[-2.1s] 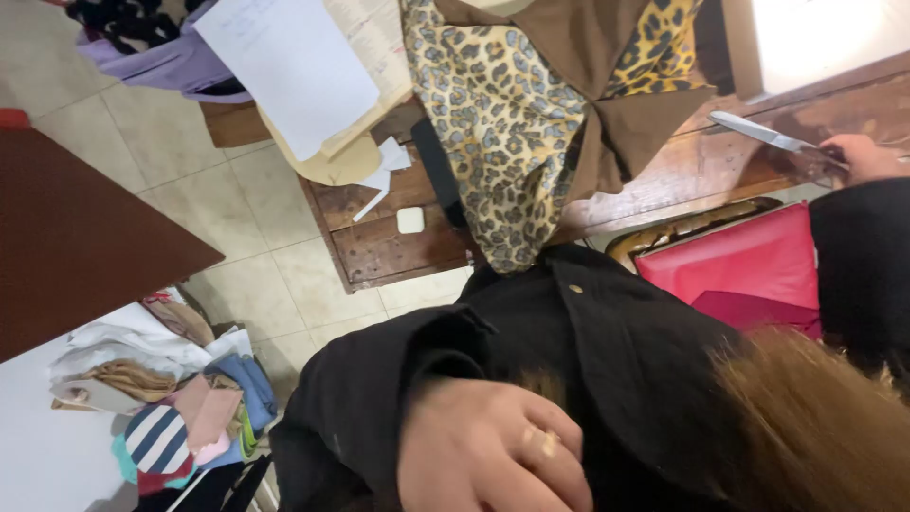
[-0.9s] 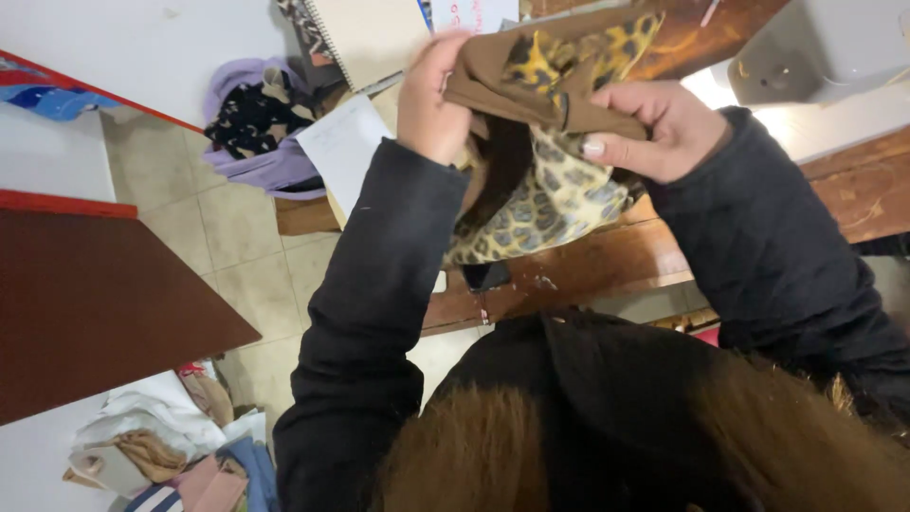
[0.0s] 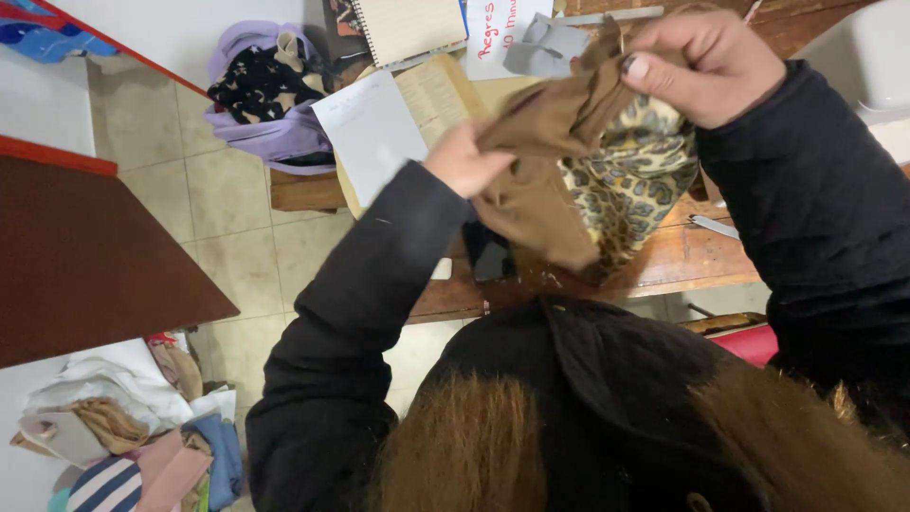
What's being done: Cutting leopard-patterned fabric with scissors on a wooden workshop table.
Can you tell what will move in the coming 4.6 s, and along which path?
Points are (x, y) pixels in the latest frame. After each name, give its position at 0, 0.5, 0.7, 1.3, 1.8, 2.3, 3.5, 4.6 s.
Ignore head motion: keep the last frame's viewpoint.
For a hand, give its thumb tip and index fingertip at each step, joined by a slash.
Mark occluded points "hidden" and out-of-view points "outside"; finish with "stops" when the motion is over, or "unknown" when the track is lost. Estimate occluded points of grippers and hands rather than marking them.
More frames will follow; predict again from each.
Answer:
leopard-print and brown fabric piece: (590, 164) (555, 179) (546, 169) (556, 193) (629, 234) (615, 168) (614, 154) (657, 207)
left hand: (516, 157)/(519, 128) (540, 183)/(547, 149) (515, 145)/(532, 126) (567, 199)/(571, 133) (615, 325)/(671, 263) (564, 154)/(567, 123) (580, 157)/(566, 113) (611, 246)/(631, 236)
right hand: (632, 78)/(620, 83) (619, 87)/(600, 107) (601, 84)/(581, 107) (569, 103)/(577, 123) (543, 162)/(550, 149) (660, 92)/(644, 96) (626, 134)/(616, 113) (617, 108)/(614, 126)

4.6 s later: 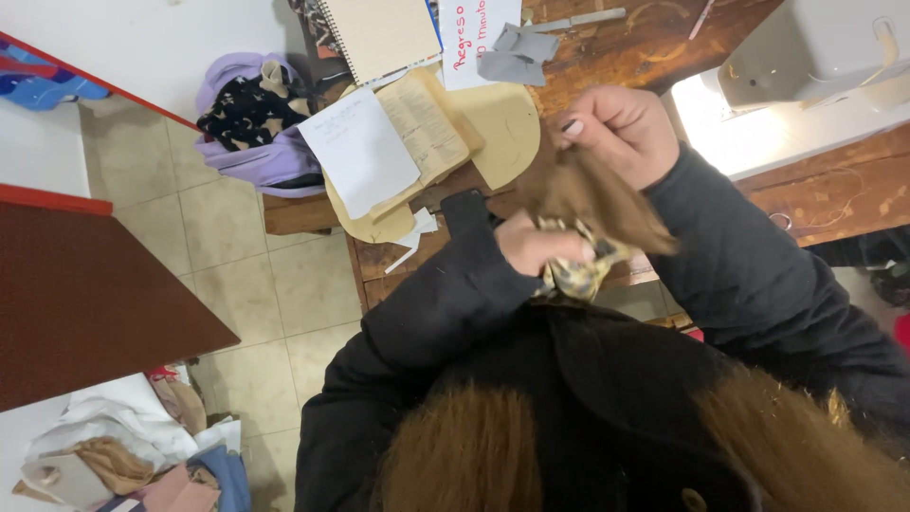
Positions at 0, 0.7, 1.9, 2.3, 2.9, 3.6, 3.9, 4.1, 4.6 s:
leopard-print and brown fabric piece: (590, 213) (559, 192) (579, 109) (572, 116) (560, 174) (587, 131) (570, 202) (577, 179) (582, 178)
left hand: (580, 249)/(599, 238) (556, 233)/(588, 155) (481, 125)/(472, 120) (426, 136)/(439, 121) (509, 128)/(526, 94) (525, 143)/(539, 114) (577, 160)/(589, 151) (567, 141)/(588, 129) (529, 119)/(543, 115)
right hand: (573, 116)/(571, 133) (645, 91)/(634, 91) unknown

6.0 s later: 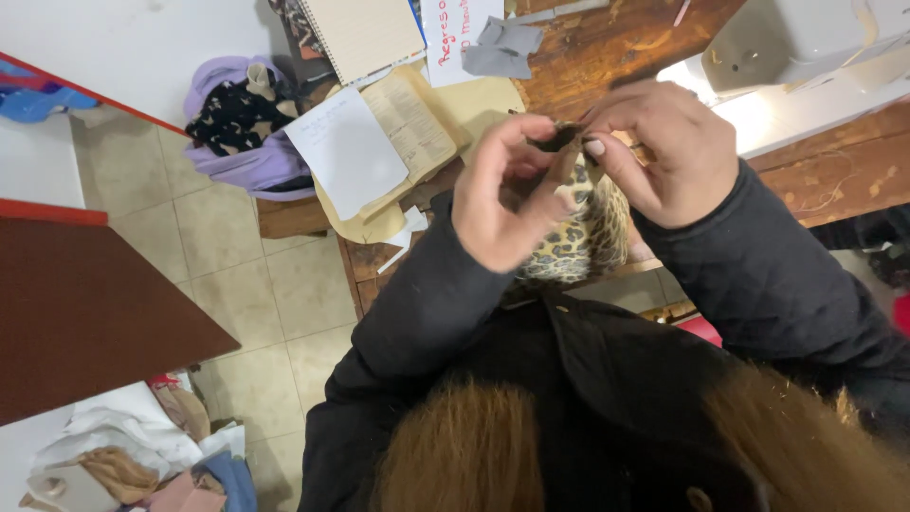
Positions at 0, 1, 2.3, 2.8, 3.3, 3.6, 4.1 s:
leopard-print and brown fabric piece: (576, 213) (556, 168) (505, 128) (512, 130) (480, 80) (512, 180) (506, 215)
left hand: (574, 171)/(557, 134) (489, 60)/(508, 67) (194, 87)/(221, 87) (209, 104)/(232, 103) (210, 99)/(228, 97) (372, 213)/(366, 202) (403, 235)/(404, 222)
right hand: (596, 138)/(604, 129) (606, 133)/(602, 128) (813, 22)/(805, 46) (837, 18)/(833, 16) (824, 158)/(825, 156) (657, 248)/(659, 239) (626, 268)/(628, 264)

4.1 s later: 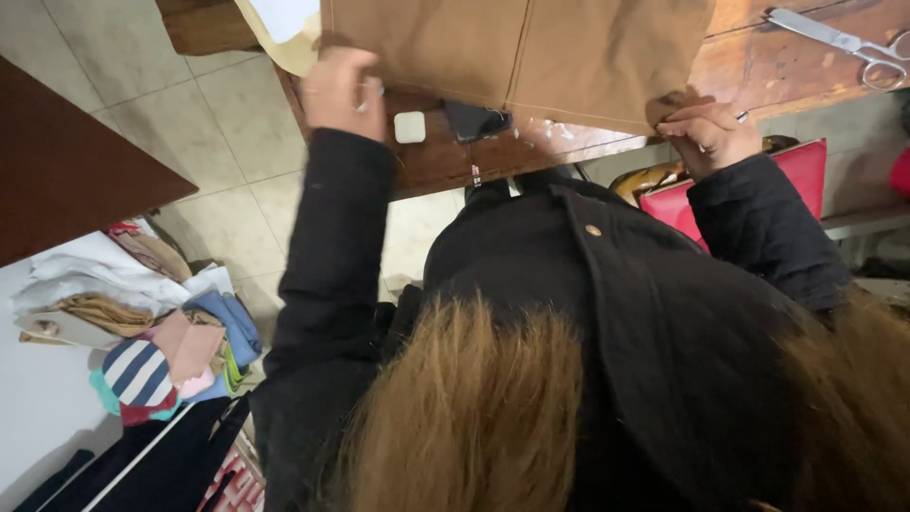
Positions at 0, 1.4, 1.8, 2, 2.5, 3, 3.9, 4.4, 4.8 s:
leopard-print and brown fabric piece: (515, 54) (484, 0) (469, 24) (494, 60) (408, 19) (425, 67) (423, 104) (412, 97) (407, 94)
metal scissors: (842, 41) (842, 41) (842, 41) (842, 41) (842, 41) (860, 38) (747, 159) (617, 197) (604, 193)
left hand: (370, 83)/(369, 64) outside unknown
right hand: (665, 136)/(670, 132) (831, 171)/(832, 161) (667, 215)/(662, 201) (625, 207)/(618, 203) (720, 150)/(717, 146) (897, 99)/(894, 72) (738, 170)/(740, 167) (605, 243)/(607, 240) (593, 242)/(595, 246)

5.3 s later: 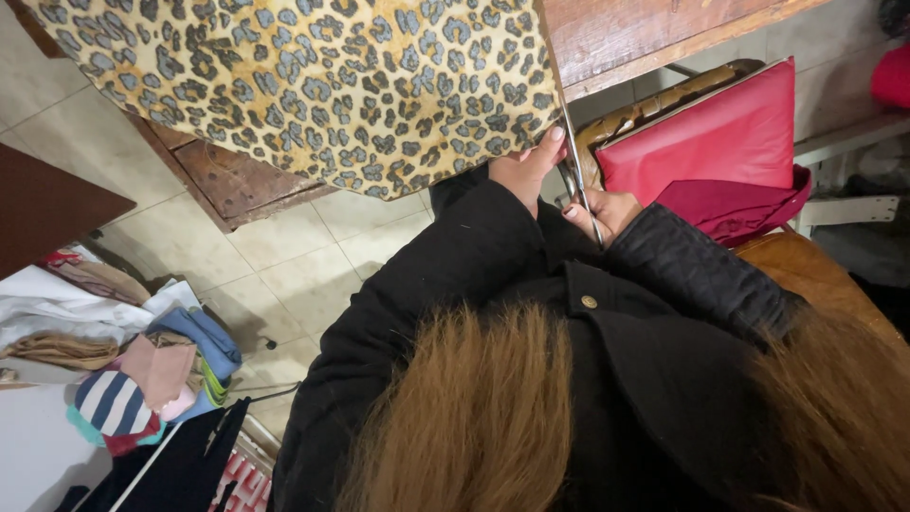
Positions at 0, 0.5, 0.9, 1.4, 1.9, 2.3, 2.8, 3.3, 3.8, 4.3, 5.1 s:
metal scissors: (573, 162) (573, 161) (575, 160) (574, 151) (577, 145) (578, 147) (579, 139) (581, 140) (583, 135) (585, 132) (591, 124)
left hand: (556, 134)/(557, 128) (555, 133)/(556, 123) (556, 133)/(557, 121) (550, 137)/(556, 130) (554, 141)/(564, 144) (554, 142)/(564, 148) (560, 153)/(572, 157) (560, 155)/(572, 159) (549, 164)/(555, 153) (555, 180)/(559, 159) (560, 208)/(561, 177)
right hand: (568, 213)/(574, 216) (569, 213)/(574, 217) (571, 215)/(573, 217) (571, 204)/(575, 211) (571, 196)/(577, 208) (574, 201)/(579, 208) (570, 185)/(569, 181) (572, 186)/(573, 182) (573, 180)/(575, 181) (574, 178)/(572, 177) (576, 169)/(576, 165)

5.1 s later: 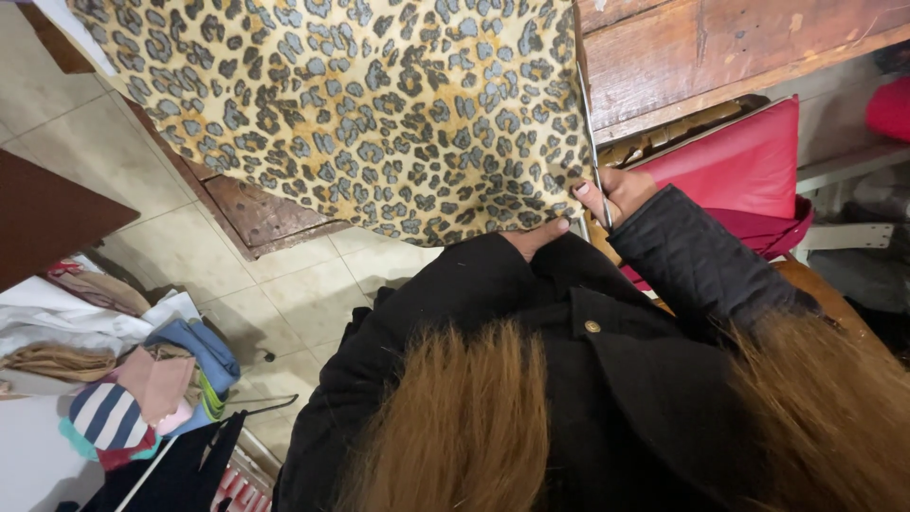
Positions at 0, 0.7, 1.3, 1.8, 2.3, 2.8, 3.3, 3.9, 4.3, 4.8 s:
leopard-print and brown fabric piece: (370, 111) (373, 110) (377, 111) (377, 114) (378, 111) (382, 105) (383, 104) (388, 109) stops
metal scissors: (593, 145) (598, 148) (599, 146) (596, 143) (599, 146) (600, 140) (603, 139) (604, 134) stops
left hand: (562, 224)/(563, 195) (562, 225)/(565, 198) (564, 232)/(566, 206) (564, 244)/(569, 215) (564, 247)/(568, 219) (564, 262)/(572, 233) (565, 264)/(572, 232) (566, 274)/(578, 241) (566, 273)/(575, 242) (566, 284)/(579, 247)
right hand: (578, 187)/(578, 183) (579, 192)/(581, 194) (580, 183)/(583, 191) (579, 181)/(580, 178) (580, 186)/(580, 183) (583, 179)/(582, 179) (585, 178)/(581, 179) (587, 173)/(581, 176) stops

